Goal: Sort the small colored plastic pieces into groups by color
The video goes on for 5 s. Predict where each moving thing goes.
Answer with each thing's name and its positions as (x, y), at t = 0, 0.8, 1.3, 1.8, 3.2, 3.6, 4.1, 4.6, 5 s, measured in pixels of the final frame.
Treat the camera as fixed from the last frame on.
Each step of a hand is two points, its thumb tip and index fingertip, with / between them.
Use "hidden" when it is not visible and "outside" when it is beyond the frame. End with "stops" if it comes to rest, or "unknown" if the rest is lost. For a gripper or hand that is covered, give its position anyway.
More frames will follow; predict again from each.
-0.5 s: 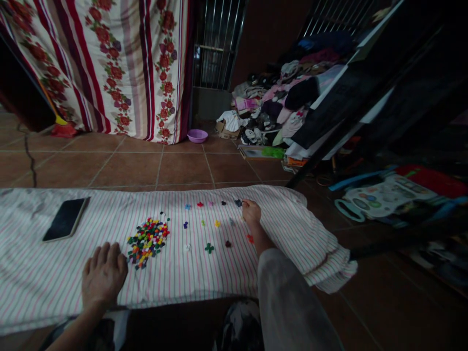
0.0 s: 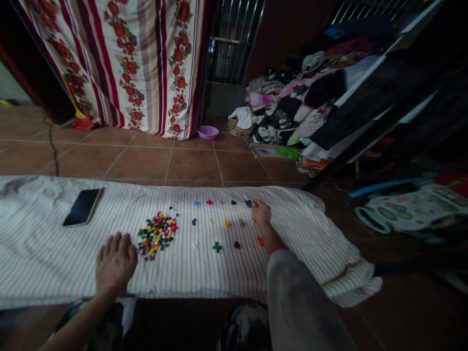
black plastic piece: hidden hidden hidden (171, 235) (195, 220) (223, 205) (235, 200) stops
right hand: (255, 204)/(250, 200) (237, 209)/(232, 204) (190, 232)/(184, 229) (176, 239)/(169, 236) (200, 223)/(195, 220) (227, 208)/(221, 205) (239, 201)/(234, 199) stops

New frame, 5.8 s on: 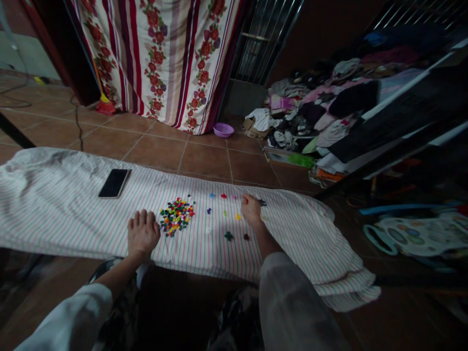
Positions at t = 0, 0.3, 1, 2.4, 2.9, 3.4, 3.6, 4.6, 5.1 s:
yellow plastic piece: hidden hidden (187, 216) (214, 214) (240, 213) stops
right hand: (246, 201)/(239, 197) (231, 204)/(224, 200) (193, 220)/(186, 216) (216, 216)/(213, 213) (243, 215)/(239, 212) (244, 219)/(237, 213) (244, 219)/(236, 213) (219, 216)/(212, 212) (194, 219)/(188, 218)

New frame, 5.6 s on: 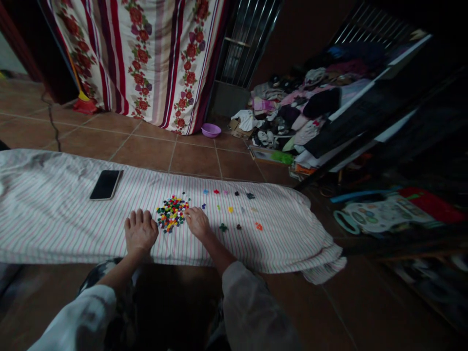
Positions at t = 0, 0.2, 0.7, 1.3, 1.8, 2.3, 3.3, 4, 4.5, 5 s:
tan plastic piece: (184, 212) (186, 211) (216, 205) (254, 207) stops
lime green plastic piece: hidden hidden hidden hidden hidden hidden hidden hidden (173, 212) (188, 205)
right hand: (186, 216)/(184, 216) (190, 216)/(185, 214) (218, 208)/(214, 206) (258, 209)/(253, 205) (258, 212)/(252, 209) (258, 213)/(252, 208) (229, 214)/(222, 210) (178, 217)/(173, 214) (176, 215)/(172, 214) (190, 210)/(186, 206)

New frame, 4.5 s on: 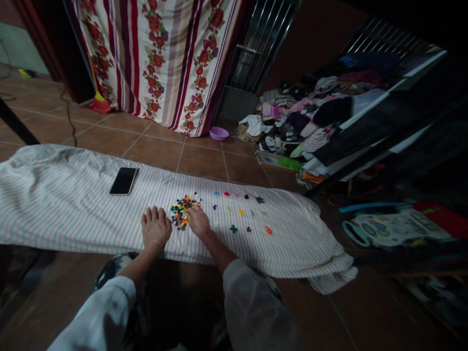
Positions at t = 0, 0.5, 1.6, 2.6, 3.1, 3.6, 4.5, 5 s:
lime green plastic piece: (186, 212) (201, 206) (229, 208) stops
right hand: (188, 214)/(184, 213) (203, 211)/(198, 206) (233, 209)/(228, 208) (232, 212)/(227, 206) (218, 212)/(212, 209) (196, 218)/(191, 214) stops

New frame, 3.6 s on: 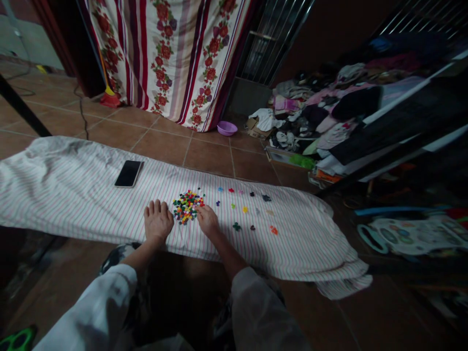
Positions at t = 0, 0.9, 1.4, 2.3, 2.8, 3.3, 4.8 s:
dark green plastic piece: hidden (193, 209) (194, 208) (217, 214) (237, 225) stops
right hand: (198, 214)/(193, 210) (197, 212)/(194, 212) (196, 212)/(193, 211) (219, 217)/(216, 213) (241, 229)/(237, 223) (242, 232)/(237, 225) (213, 220)/(208, 216)

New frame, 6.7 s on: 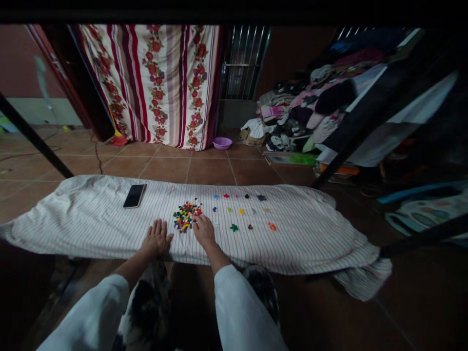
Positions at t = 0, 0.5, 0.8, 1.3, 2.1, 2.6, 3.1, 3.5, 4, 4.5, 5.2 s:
brown plastic piece: hidden hidden hidden hidden (194, 221) (196, 220) (232, 225) (257, 229) stops
right hand: (197, 223)/(192, 221) (194, 223)/(190, 218) (195, 223)/(192, 222) (194, 223)/(193, 224) (195, 224)/(193, 223) (197, 222)/(194, 220) (234, 227)/(233, 224) (261, 233)/(257, 230) (258, 231)/(252, 227) (250, 229)/(247, 226) (254, 230)/(250, 227)

